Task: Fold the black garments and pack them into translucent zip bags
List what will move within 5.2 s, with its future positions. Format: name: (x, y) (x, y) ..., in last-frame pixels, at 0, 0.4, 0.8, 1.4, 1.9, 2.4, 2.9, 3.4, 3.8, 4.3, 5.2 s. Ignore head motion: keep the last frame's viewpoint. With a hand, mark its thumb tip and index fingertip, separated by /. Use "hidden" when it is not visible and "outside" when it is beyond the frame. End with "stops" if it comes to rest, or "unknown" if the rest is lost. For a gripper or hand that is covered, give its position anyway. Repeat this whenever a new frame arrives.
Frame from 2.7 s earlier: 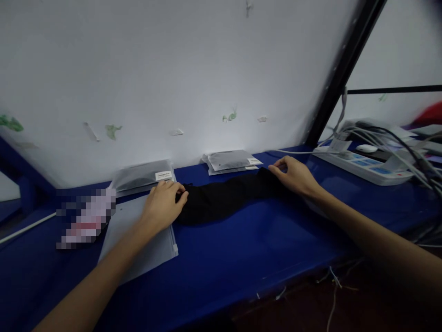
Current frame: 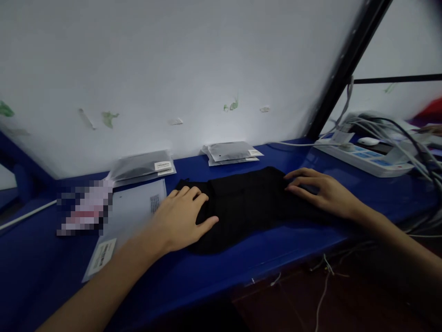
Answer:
black garment: (242, 207) (253, 208) (246, 208) (240, 207) (238, 206) (239, 206) (239, 212) (233, 216) (241, 208) (240, 209) (243, 201)
left hand: (217, 217)/(209, 203) (230, 203)/(224, 191) (216, 173)/(216, 172) (216, 183)/(214, 178) (213, 182)/(208, 175) (214, 182)/(210, 172) (214, 181)/(210, 182) (205, 174)/(204, 172) (210, 165)/(209, 168) (212, 186)/(210, 184) (219, 188)/(216, 183)
right hand: (290, 189)/(286, 192) (292, 182)/(286, 174) (282, 165)/(275, 164) (265, 166)/(260, 166) (265, 166)/(262, 162) (269, 161)/(266, 159) (265, 161)/(263, 168) (265, 164)/(259, 163) (277, 149)/(276, 157) (268, 173)/(267, 174) (271, 171)/(268, 170)

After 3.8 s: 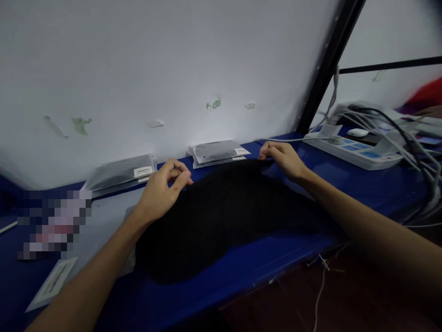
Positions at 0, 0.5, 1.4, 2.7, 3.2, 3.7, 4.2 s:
black garment: (224, 214) (226, 215) (229, 205) (223, 209) (211, 192) (217, 191) (215, 193)
left hand: (188, 171)/(188, 173) (195, 192)/(194, 190) (202, 194)/(200, 188) (163, 244)/(165, 239) (159, 195)/(161, 195) (166, 202)/(170, 195) (164, 202)/(167, 195)
right hand: (261, 148)/(261, 158) (255, 174)/(253, 176) (258, 171)/(255, 171) (313, 209)/(308, 205) (256, 164)/(252, 166) (256, 169)/(257, 168) (260, 169)/(259, 168)

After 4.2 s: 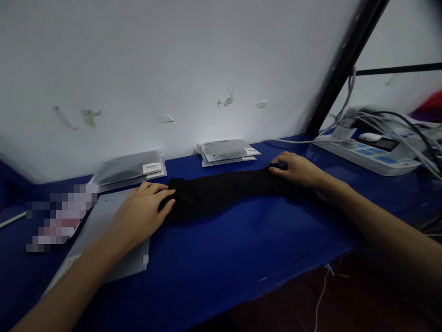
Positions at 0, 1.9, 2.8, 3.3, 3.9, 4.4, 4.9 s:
black garment: (224, 192) (235, 191) (245, 194) (243, 189) (234, 188) (261, 196) (233, 206)
translucent zip bag: (107, 236) (107, 236) (107, 236) (107, 236) (148, 209) (176, 191) (183, 184)
left hand: (173, 200)/(175, 192) (272, 253)/(253, 240) (265, 245)/(252, 244) (225, 200)/(226, 194) (197, 204)/(195, 192) (190, 201)/(191, 205) (197, 200)/(202, 203)
right hand: (270, 170)/(269, 168) (254, 134)/(243, 134) (234, 177)/(227, 173) (247, 172)/(248, 169) (244, 172)/(242, 171) (249, 177)/(240, 171) (224, 177)/(215, 173)

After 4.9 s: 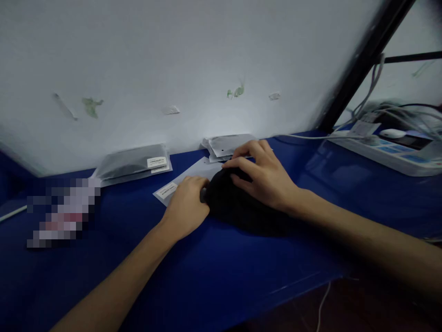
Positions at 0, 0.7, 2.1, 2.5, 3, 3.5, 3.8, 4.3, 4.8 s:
black garment: (245, 205) (240, 217) (200, 192) (196, 184) (191, 188) (188, 193) (199, 191) (219, 186) hidden
translucent zip bag: (190, 180) (195, 178) (183, 181) (181, 178) (183, 177) (186, 182) (192, 185) (206, 184) (200, 179)
left hand: (205, 197)/(211, 200) (212, 180)/(213, 184) (191, 205)/(194, 207) (178, 198)/(186, 194) (188, 200)/(176, 192) (156, 196)/(159, 183) (187, 206)/(185, 184) (194, 214)/(195, 212) (187, 201)/(191, 204)
right hand: (235, 173)/(225, 168) (225, 207)/(219, 208) (204, 213)/(193, 205) (193, 202)/(192, 208) (218, 179)/(212, 174) (219, 184)/(214, 184) (229, 176)/(224, 174) (236, 166)/(227, 163) (200, 209)/(200, 203)

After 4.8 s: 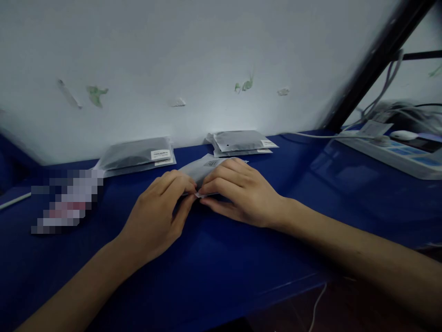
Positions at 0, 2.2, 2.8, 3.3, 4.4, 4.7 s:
translucent zip bag: (205, 172) (135, 143) stops
left hand: (191, 194)/(195, 197) (114, 131)/(103, 134) (193, 184)/(192, 180) (193, 186)/(195, 183) stops
right hand: (205, 202)/(204, 197) (238, 164)/(236, 162) (243, 164)/(246, 161) (245, 165)/(248, 162) (265, 152)/(271, 142) (267, 151)/(265, 144)

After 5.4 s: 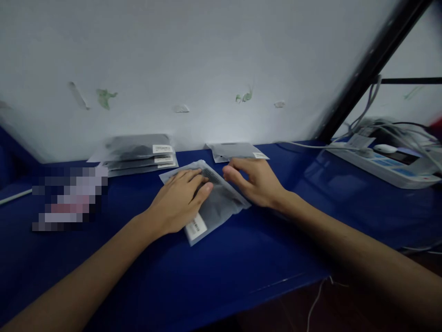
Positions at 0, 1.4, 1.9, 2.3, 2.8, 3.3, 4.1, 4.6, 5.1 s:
translucent zip bag: (206, 198) (187, 198) (191, 202) (193, 203) (205, 211) (217, 219) (201, 211) (158, 209) (146, 210)
black garment: (213, 201) (193, 200) (195, 204) (197, 205) (212, 213) (222, 218) (241, 178) (218, 182) (217, 185)
left hand: (211, 185)/(210, 183) (195, 180)/(192, 176) (206, 189)/(195, 170) (208, 190)/(199, 174) (220, 195)/(213, 178) (230, 200)/(223, 179) (201, 200)/(196, 182) (193, 186)/(193, 188) (199, 192)/(208, 187)
right hand: (224, 170)/(228, 182) (222, 200)/(232, 204) (236, 176)/(238, 172) (235, 178)/(238, 172) (223, 179)/(217, 175) (218, 187)/(226, 190) (250, 162)/(255, 161) (218, 192)/(226, 194) (218, 194)/(224, 186)

